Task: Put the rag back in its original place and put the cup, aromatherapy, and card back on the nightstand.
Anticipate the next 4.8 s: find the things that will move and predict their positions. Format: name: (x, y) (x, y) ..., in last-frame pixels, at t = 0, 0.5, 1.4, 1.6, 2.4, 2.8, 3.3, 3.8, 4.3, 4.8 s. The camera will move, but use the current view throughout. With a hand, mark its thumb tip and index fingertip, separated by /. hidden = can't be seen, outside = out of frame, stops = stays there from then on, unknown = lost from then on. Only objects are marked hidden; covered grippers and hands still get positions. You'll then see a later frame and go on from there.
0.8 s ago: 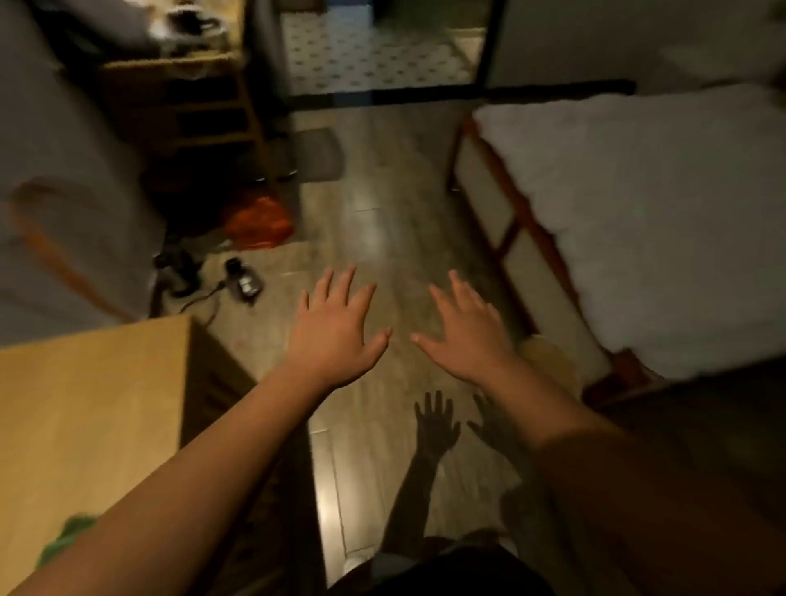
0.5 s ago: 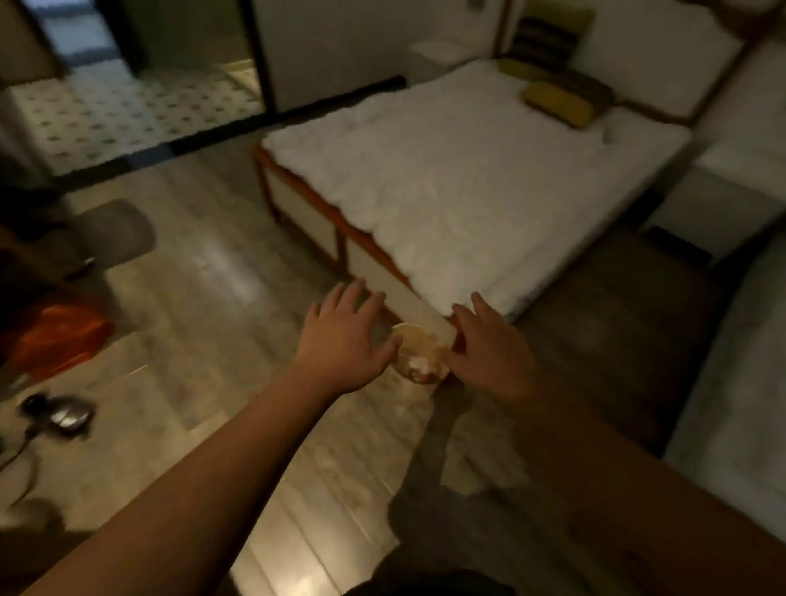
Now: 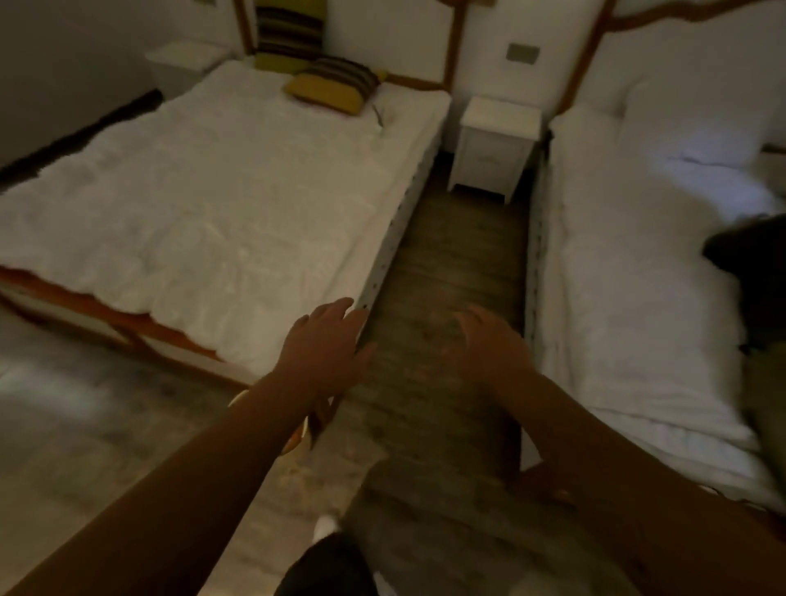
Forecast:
white cup: hidden hidden (365, 138) (365, 138) (365, 138) (366, 138) (366, 138) (370, 128) (412, 111) (462, 96)
white cup: hidden hidden (372, 129) (372, 129) (372, 129) (372, 129) (370, 136) (383, 129) (428, 117) (478, 105)
left hand: (376, 344)/(365, 310) (414, 192)/(409, 173) (418, 94)/(408, 84) (398, 80)/(386, 72) (378, 94)/(361, 91) (378, 130)/(358, 119) (377, 142)/(357, 137) (379, 136)/(367, 126) (417, 118)/(413, 108) (464, 106)/(465, 95)
right hand: (439, 345)/(456, 310) (454, 223)/(471, 204) (442, 106)/(449, 98) (421, 93)/(425, 88) (389, 100)/(379, 92) (377, 132)/(363, 121) (375, 140)/(362, 133) (386, 134)/(375, 124) (426, 122)/(423, 110) (473, 109)/(477, 98)

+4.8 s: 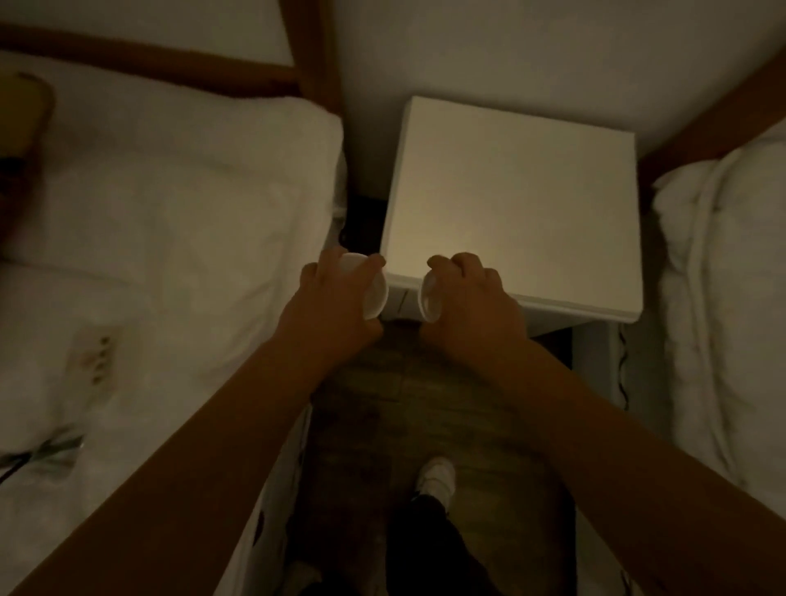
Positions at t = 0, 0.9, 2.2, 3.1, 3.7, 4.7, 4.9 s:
white cup: (362, 285) (446, 129) (440, 114) stops
white cup: (440, 294) (491, 141) hidden hidden hidden (493, 125) (493, 125)
glass aromatherapy diffuser with black reeds and flower: (47, 453) (47, 453) (47, 453) (47, 453) (46, 456) (166, 279) (292, 214)
small folded card: (93, 365) (93, 365) (93, 365) (93, 365) (88, 380) (226, 250) (355, 210)
left hand: (378, 325)/(379, 258) (446, 157)/(447, 95) (432, 100)/(404, 69) (111, 406)/(75, 409) (65, 450)/(18, 460) (185, 271)/(164, 263) (309, 208)/(292, 198)
right hand: (420, 331)/(431, 261) (467, 161)/(498, 117) (458, 104)/(481, 57) (111, 378)/(80, 334) (93, 378)/(81, 372) (227, 245)/(239, 242) (368, 205)/(365, 202)

